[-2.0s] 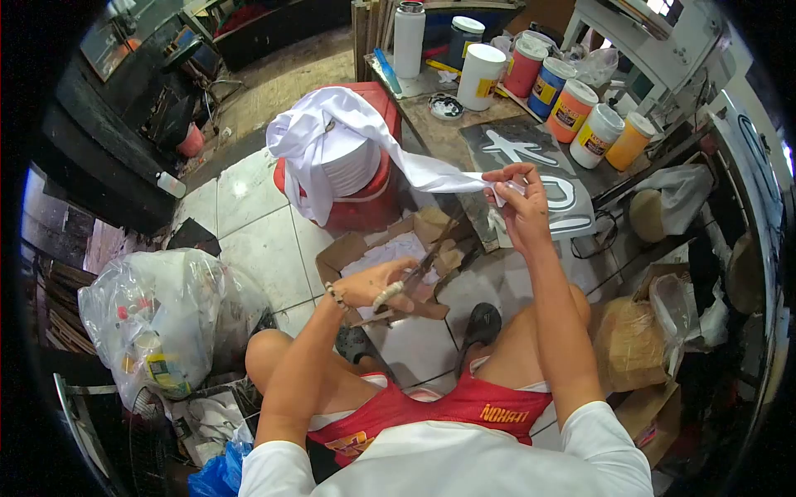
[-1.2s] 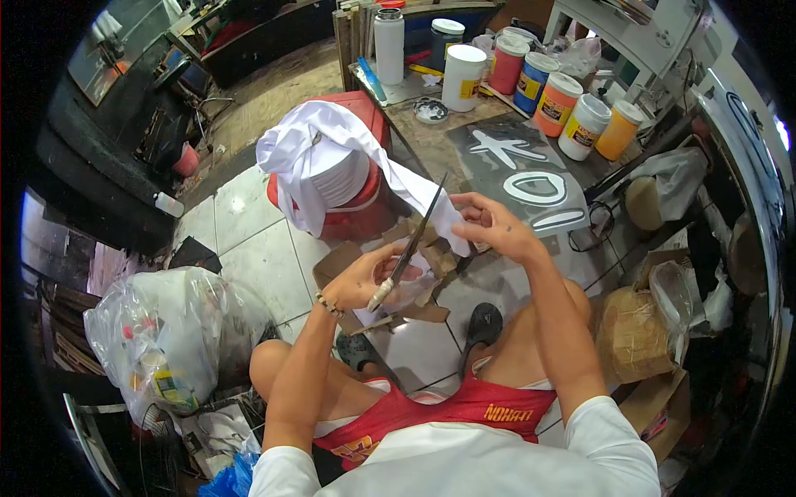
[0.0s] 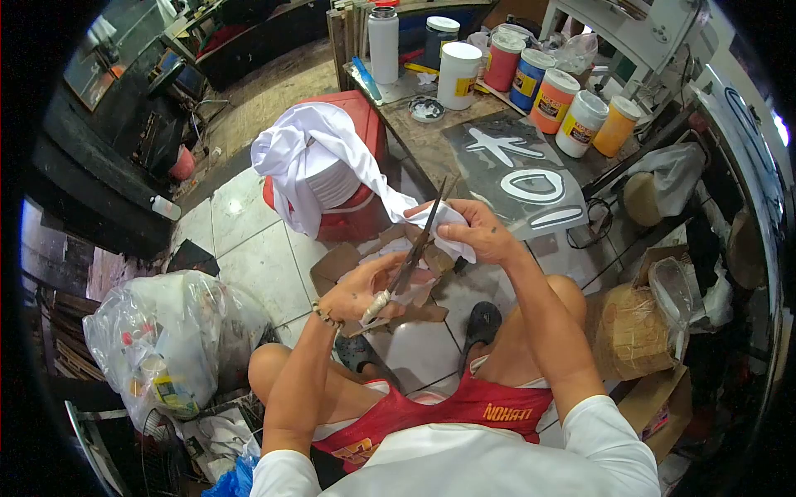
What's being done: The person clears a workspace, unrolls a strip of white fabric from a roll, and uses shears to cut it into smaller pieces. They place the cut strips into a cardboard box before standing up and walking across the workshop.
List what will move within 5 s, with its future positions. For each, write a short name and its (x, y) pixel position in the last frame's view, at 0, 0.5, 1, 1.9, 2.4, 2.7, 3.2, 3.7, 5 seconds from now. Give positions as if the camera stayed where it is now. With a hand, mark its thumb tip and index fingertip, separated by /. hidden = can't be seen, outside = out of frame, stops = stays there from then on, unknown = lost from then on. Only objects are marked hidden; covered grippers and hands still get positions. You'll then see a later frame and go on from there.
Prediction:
large metal shears: (410, 261) (411, 258) (375, 248) (409, 267) (404, 258) (406, 262) (414, 264) (410, 263) (402, 271)
long white fabric strip: (338, 139) (338, 142) (338, 144) (338, 150) (341, 152) (345, 154) (345, 155) (339, 156) (335, 154)
left hand: (407, 308)/(421, 254) (410, 300)/(419, 257) (383, 285)/(387, 229) (407, 307)/(414, 265) (402, 297)/(410, 252) (404, 301)/(413, 255) (404, 311)/(420, 267) (404, 308)/(417, 263) (394, 308)/(405, 271)
right hand: (439, 229)/(418, 210) (434, 236)/(414, 217) (403, 252)/(401, 236) (463, 206)/(466, 177) (454, 229)/(451, 192) (441, 221)/(436, 216) (451, 212)/(428, 193) (436, 223)/(416, 212) (465, 183)/(478, 171)

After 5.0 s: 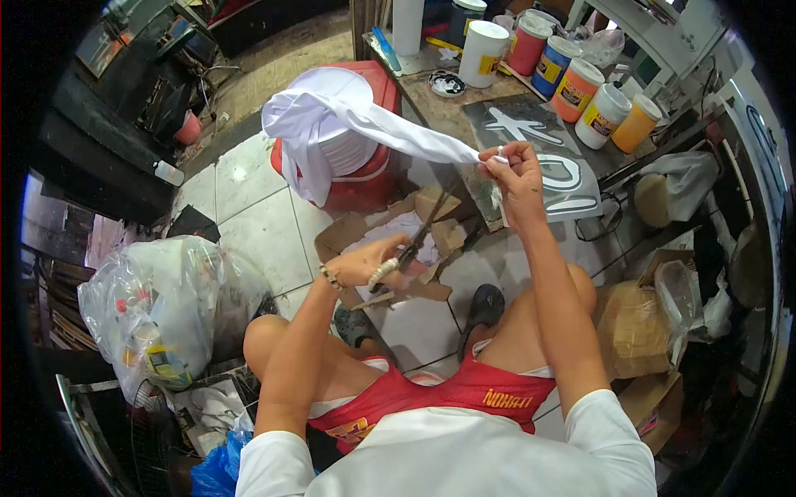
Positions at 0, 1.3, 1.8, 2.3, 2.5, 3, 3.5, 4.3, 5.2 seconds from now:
large metal shears: (414, 245) (409, 233) (424, 230) (423, 234) (422, 235) (391, 220) (386, 233) (413, 228) (414, 234)
long white fabric strip: (354, 117) (359, 127) (371, 131) (356, 137) (352, 138) (342, 136) (347, 135) (346, 150) (340, 165)
left hand: (403, 282)/(417, 245) (405, 275)/(419, 223) (414, 281)/(431, 239) (411, 283)/(429, 237) (417, 276)/(432, 228) (397, 265)/(408, 202) (383, 268)/(395, 225) (409, 267)/(421, 224) (418, 275)/(430, 228)
right hand: (488, 159)/(502, 147) (457, 195)/(455, 195) (478, 190)/(448, 150) (469, 204)/(439, 178) (456, 215)/(429, 193) (422, 230)/(424, 217) (461, 166)/(469, 155) (450, 185)/(449, 167) (444, 201)/(420, 183)

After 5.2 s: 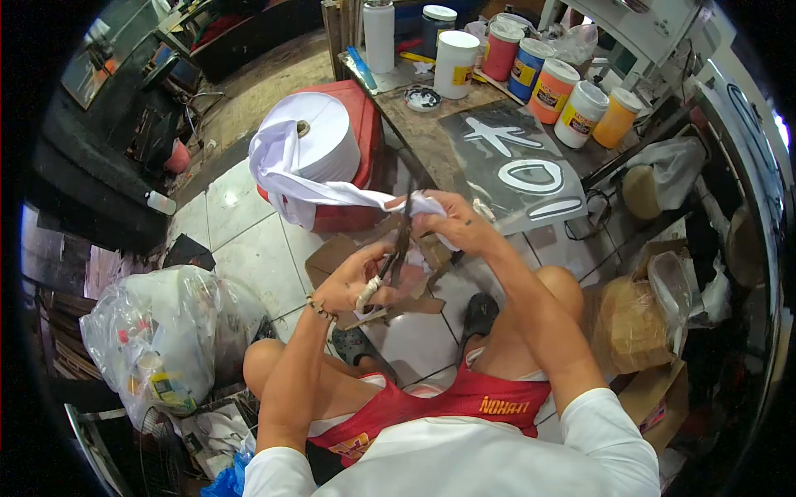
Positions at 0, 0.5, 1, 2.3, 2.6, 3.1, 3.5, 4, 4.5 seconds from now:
large metal shears: (397, 252) (341, 214) (299, 161) (311, 126) (310, 126) (311, 115) (302, 122) stops
long white fabric strip: (317, 193) (307, 204) (331, 211) (333, 216) (322, 215) (333, 219) (331, 196) (222, 142) hidden
left hand: (400, 294)/(410, 246) (362, 246)/(349, 210) (322, 201)/(289, 181) (310, 149)/(294, 143) (313, 151)/(296, 155) (309, 152)/(297, 152) (290, 305)/(293, 286) (147, 263)/(163, 251) (94, 213)/(109, 210)
right hand: (420, 219)/(395, 204) (387, 260)/(387, 236) (405, 217)/(407, 201) (421, 236)/(410, 230) (405, 249)/(400, 247) (398, 252)/(396, 246) (388, 268)/(396, 249) (386, 171)/(398, 174) (337, 122)/(346, 122)

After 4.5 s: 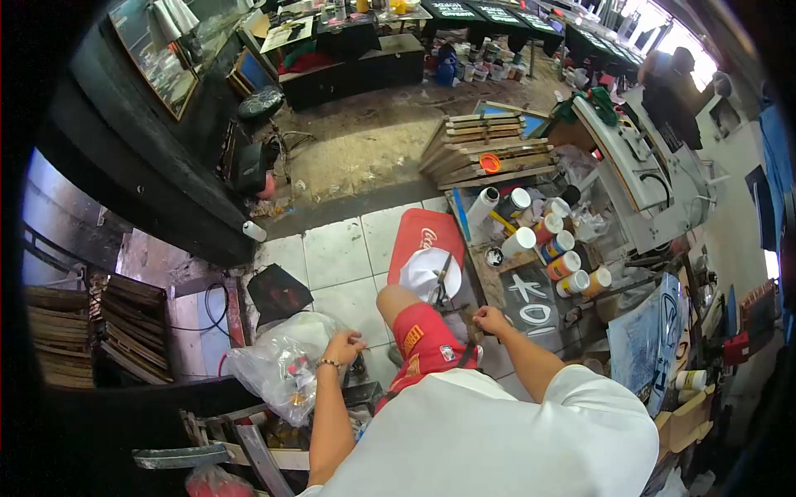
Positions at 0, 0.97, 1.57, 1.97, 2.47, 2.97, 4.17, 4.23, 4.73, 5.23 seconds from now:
left hand: (364, 341)/(358, 332) (287, 258)/(284, 260) (307, 114)/(306, 115) (360, 75)/(360, 76) (419, 49)/(418, 54) (495, 49)/(492, 51) (584, 59)/(582, 60) (584, 61)/(581, 63) (578, 66)/(578, 68) (622, 83)/(623, 83)
right hand: (473, 315)/(475, 314) (395, 191)/(398, 194) (396, 101)/(399, 105) (426, 77)/(427, 82) (464, 65)/(466, 68) (504, 70)/(504, 73) (591, 80)/(590, 82) (596, 83)/(595, 85) (620, 90)/(620, 92) (638, 97)/(637, 99)

